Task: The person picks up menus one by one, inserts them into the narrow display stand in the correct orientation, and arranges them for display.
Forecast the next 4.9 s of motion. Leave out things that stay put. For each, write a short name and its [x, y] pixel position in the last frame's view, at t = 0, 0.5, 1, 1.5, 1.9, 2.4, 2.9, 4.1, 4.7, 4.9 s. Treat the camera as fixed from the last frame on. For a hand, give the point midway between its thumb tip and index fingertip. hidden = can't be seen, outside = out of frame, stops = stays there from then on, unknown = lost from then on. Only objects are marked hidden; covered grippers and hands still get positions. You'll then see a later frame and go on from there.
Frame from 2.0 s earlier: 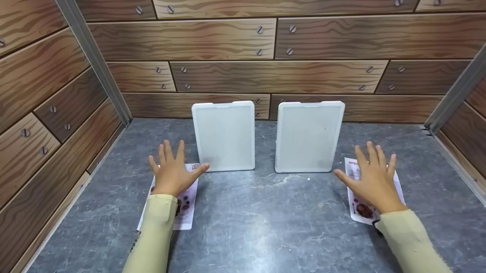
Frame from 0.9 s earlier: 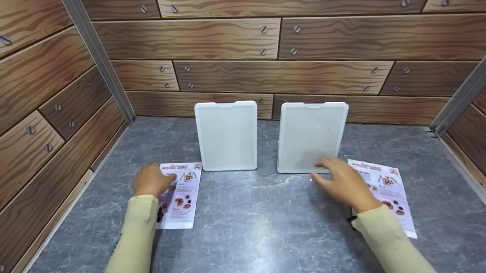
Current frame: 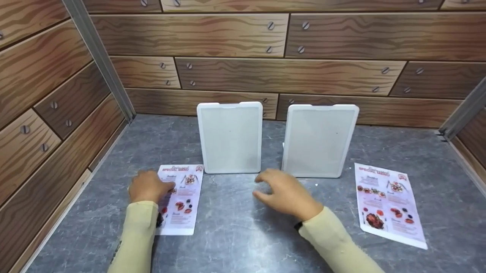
printed restaurant menu sheet: [172, 199] [172, 199] [172, 199] [173, 199] [177, 202] [179, 202] [180, 203] [192, 210] [198, 214] [198, 214]
left hand: [175, 185] [175, 186] [175, 185] [174, 182] [172, 181] [177, 186] [174, 185] [173, 195] [185, 192] [188, 192]
right hand: [262, 189] [259, 196] [261, 195] [258, 199] [258, 197] [260, 198] [259, 198] [223, 228] stops

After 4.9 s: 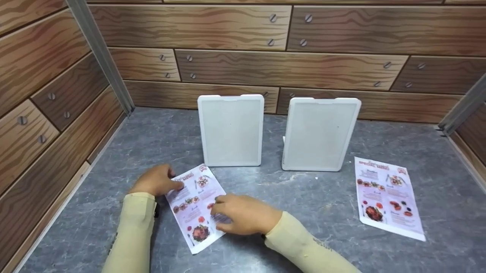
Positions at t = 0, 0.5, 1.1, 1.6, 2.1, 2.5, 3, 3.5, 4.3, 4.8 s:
printed restaurant menu sheet: [199, 206] [201, 209] [206, 212] [212, 214] [212, 214] [220, 217] [227, 219] [230, 218] [244, 223] [249, 223]
left hand: [188, 185] [194, 188] [196, 193] [200, 193] [203, 192] [210, 195] [215, 194] [220, 196] [229, 199] [234, 203]
right hand: [224, 222] [225, 226] [232, 230] [234, 226] [235, 224] [240, 228] [244, 220] [246, 222] [259, 217] [264, 219]

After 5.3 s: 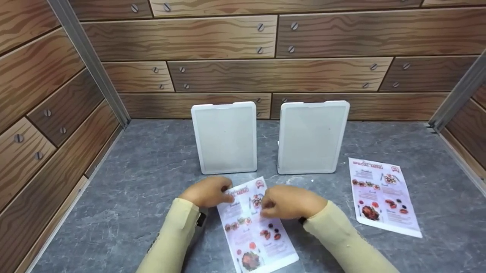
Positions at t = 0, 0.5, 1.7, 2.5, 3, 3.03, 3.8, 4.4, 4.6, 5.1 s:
printed restaurant menu sheet: [253, 224] [258, 214] [257, 190] [259, 191] [259, 186] [259, 185] [257, 176] [250, 169] [250, 166] [255, 153]
left hand: [239, 200] [243, 189] [236, 171] [236, 171] [240, 172] [241, 172] [240, 171] [232, 159] [232, 158] [237, 161]
right hand: [269, 217] [271, 173] [279, 168] [281, 158] [283, 154] [284, 153] [284, 152] [279, 165] [278, 166] [281, 158]

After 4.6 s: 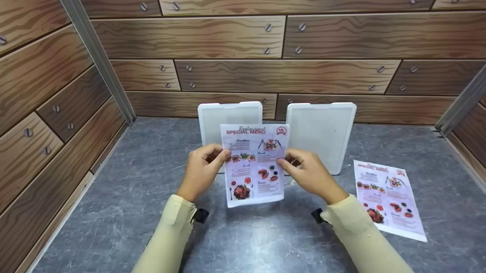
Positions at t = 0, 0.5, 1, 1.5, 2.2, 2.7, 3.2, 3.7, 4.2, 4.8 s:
printed restaurant menu sheet: [255, 166] [261, 153] [264, 154] [267, 154] [271, 151] [273, 149] [268, 160] [265, 164] [278, 150] [285, 146]
left hand: [237, 157] [243, 160] [245, 169] [247, 174] [258, 185] [253, 195] [250, 161] [250, 147] [206, 134] [214, 141]
right hand: [284, 166] [287, 158] [291, 156] [295, 151] [300, 147] [303, 146] [295, 152] [291, 155] [305, 144] [312, 140]

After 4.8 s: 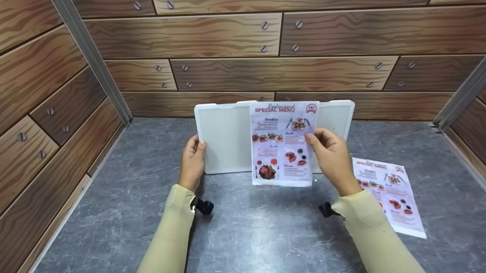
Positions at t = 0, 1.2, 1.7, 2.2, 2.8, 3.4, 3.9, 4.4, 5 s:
printed restaurant menu sheet: [283, 145] [288, 141] [287, 142] [286, 140] [294, 138] [271, 157] [258, 138] [284, 122] [285, 125]
white menu display stand: [229, 138] [242, 143] stops
left hand: [212, 141] [224, 143] [225, 145] [243, 146] [264, 183] [255, 158] [243, 146] [254, 160] [253, 159]
right hand: [311, 139] [315, 136] [314, 137] [313, 137] [320, 133] [299, 147] [291, 156] [306, 139] [313, 134]

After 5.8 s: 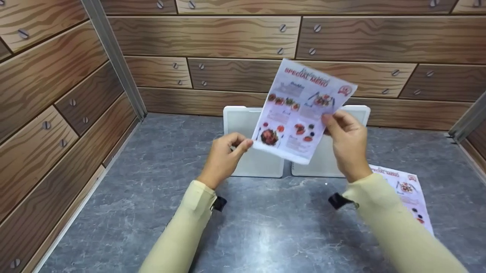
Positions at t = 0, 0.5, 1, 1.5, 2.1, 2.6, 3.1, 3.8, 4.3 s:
printed restaurant menu sheet: [298, 114] [289, 86] [277, 68] [276, 62] [275, 61] [273, 64] [270, 61] [271, 64] [274, 56]
left hand: [257, 148] [255, 123] [247, 109] [245, 105] [245, 104] [244, 106] [244, 105] [247, 108] [243, 102]
right hand: [327, 119] [316, 87] [307, 66] [303, 62] [301, 61] [299, 66] [300, 65] [297, 59] [300, 58]

